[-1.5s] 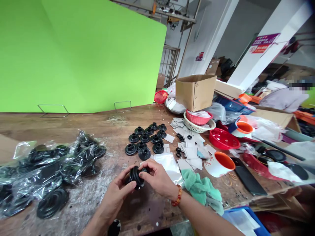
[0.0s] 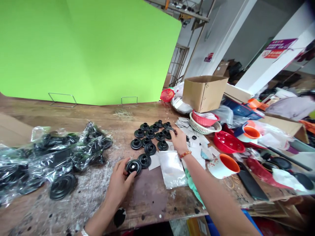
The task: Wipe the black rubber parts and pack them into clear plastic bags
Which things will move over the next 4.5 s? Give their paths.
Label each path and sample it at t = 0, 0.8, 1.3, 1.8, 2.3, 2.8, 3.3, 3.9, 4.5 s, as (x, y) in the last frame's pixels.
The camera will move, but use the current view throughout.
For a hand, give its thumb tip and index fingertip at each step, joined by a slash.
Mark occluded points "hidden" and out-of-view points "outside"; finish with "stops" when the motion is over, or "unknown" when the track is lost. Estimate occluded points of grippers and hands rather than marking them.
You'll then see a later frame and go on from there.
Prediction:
round black rubber part: (133, 171) (146, 181) (145, 182) (144, 183) (139, 184) (139, 184) (139, 184) (142, 169) (136, 188)
clear plastic bag: hidden hidden (172, 170) (186, 170) (142, 196) (126, 228) (136, 205) (144, 201) (135, 198)
left hand: (134, 170)/(132, 159) (144, 188)/(147, 174) (140, 189)/(141, 179) (141, 192)/(141, 179) (141, 183)/(143, 182) (138, 182)/(132, 203) (127, 191)/(124, 198) (135, 196)/(135, 199) (136, 181)/(134, 184)
right hand: (169, 133)/(168, 132) (172, 165)/(172, 165) (177, 166)/(177, 163) (191, 162)/(187, 158) (146, 190)/(144, 190) (141, 188)/(143, 196) (150, 181)/(145, 190) (147, 167)/(149, 160) (142, 177)/(137, 177)

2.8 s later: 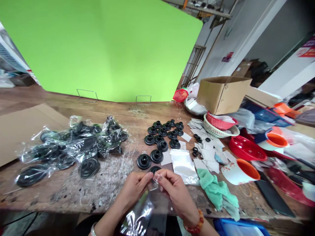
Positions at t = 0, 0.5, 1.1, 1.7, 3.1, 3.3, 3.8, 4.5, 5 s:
round black rubber part: (156, 172) (156, 172) (159, 160) (152, 177) (149, 175) (144, 185) (153, 175) (110, 128) (110, 128)
clear plastic bag: (143, 210) (151, 192) (158, 190) (150, 187) (151, 189) (145, 199) (153, 177) (110, 128) (110, 128)
left hand: (154, 172)/(148, 189) (145, 177)/(142, 183) (152, 183)/(152, 186) (152, 170)/(150, 173) (145, 166)/(145, 168) (146, 166)/(143, 167) (146, 162)/(146, 167) (137, 148)/(134, 140) (166, 193)/(172, 190)
right hand: (158, 177)/(159, 184) (165, 172)/(160, 180) (164, 159)/(165, 154) (158, 168)/(152, 167) (156, 169)/(154, 173) (152, 170)/(152, 177) (163, 163)/(165, 163) (187, 164)/(187, 166) (191, 164)/(189, 165)

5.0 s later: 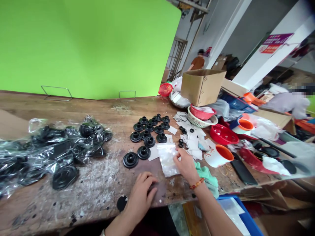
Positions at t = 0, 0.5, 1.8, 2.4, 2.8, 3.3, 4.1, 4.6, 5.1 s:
round black rubber part: (130, 159) (130, 159) (130, 159) (129, 161) (128, 148) (129, 170) (122, 171) (121, 176) (128, 176)
clear plastic bag: (169, 160) (170, 160) (139, 195) (123, 184) (122, 186) (128, 185) (123, 184) (123, 186) (133, 184)
left hand: (154, 188)/(159, 184) (166, 191)/(171, 173) (134, 168)/(133, 180) (116, 173)/(118, 174) (122, 173)/(123, 174) (125, 163)/(125, 164) (122, 160)/(120, 160) (120, 160)/(114, 163) (122, 170)/(123, 170)
right hand: (177, 156)/(175, 157) (175, 157)/(174, 159) (141, 173)/(146, 177) (135, 159)/(125, 155) (130, 149)/(131, 143) (130, 158)/(131, 165) (130, 170)/(130, 172) (125, 176)/(126, 170) (133, 165)/(133, 168)

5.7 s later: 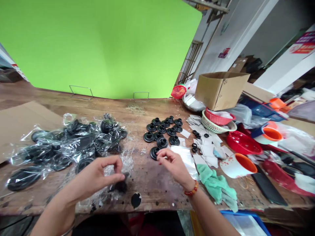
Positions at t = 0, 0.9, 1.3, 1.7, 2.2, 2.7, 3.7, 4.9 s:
round black rubber part: (120, 184) (113, 160) stops
round black rubber part: (156, 153) (156, 153) (156, 153) (156, 153) (156, 153) (156, 153) (155, 145) (149, 177)
clear plastic bag: (118, 184) (113, 160) stops
clear plastic bag: hidden (181, 164) (183, 165) (194, 155) (163, 184) (155, 185) (152, 175) (150, 189)
left hand: (125, 175)/(119, 177) (166, 183)/(171, 175) (183, 203)/(186, 184) (185, 203)/(186, 184) (158, 168)/(158, 173) (149, 164)/(149, 174) (152, 169)/(151, 171) (150, 167)/(145, 172)
right hand: (159, 159)/(158, 161) (187, 165)/(186, 166) (189, 165)/(186, 159) (207, 150)/(202, 148) (165, 171)/(165, 175) (154, 172)/(160, 178) (160, 146)/(160, 141) (155, 166)/(155, 166)

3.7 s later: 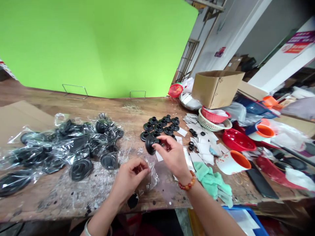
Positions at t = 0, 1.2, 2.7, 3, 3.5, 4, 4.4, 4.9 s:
round black rubber part: (152, 144) (146, 177) (126, 139) stops
clear plastic bag: (149, 174) (147, 189) (126, 139) stops
clear plastic bag: hidden hidden (177, 162) (177, 162) (181, 163) (184, 159) (193, 154) (161, 193)
left hand: (148, 169)/(147, 171) (146, 167)/(141, 172) (177, 186)/(179, 170) (177, 186)/(179, 170) (177, 185)/(180, 171) (176, 186)/(180, 171) (178, 183)/(174, 161) (156, 165)/(154, 172)
right hand: (156, 145)/(157, 140) (152, 166)/(151, 166) (181, 158)/(180, 162) (181, 159)/(181, 161) (189, 157)/(188, 151) (200, 147)/(196, 149) (202, 142)/(199, 144) (161, 160)/(159, 165)

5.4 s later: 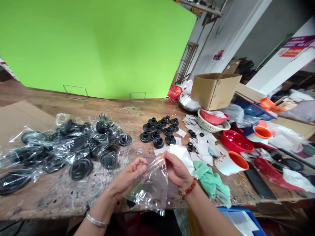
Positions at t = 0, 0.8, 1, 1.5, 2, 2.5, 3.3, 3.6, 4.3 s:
round black rubber part: (158, 142) (150, 145) (151, 154) (146, 164) (144, 174) (148, 160) (126, 127) stops
clear plastic bag: (152, 186) (150, 172) (149, 174) (145, 180) (146, 182) (148, 166) (126, 127) stops
left hand: (148, 164)/(147, 167) (147, 160)/(149, 163) (148, 160)/(150, 162) (147, 157)/(143, 158) (146, 158)/(142, 160) (135, 157)/(133, 157) (147, 173)/(150, 170) (148, 174)/(151, 172) (149, 174)/(151, 173)
right hand: (163, 151)/(162, 165) (155, 143)/(155, 140) (153, 150)/(154, 150) (152, 159)/(152, 162) (154, 159)/(154, 162) (152, 152)/(150, 154) (134, 141)/(132, 143) (181, 155)/(181, 158) (190, 156)/(189, 155)

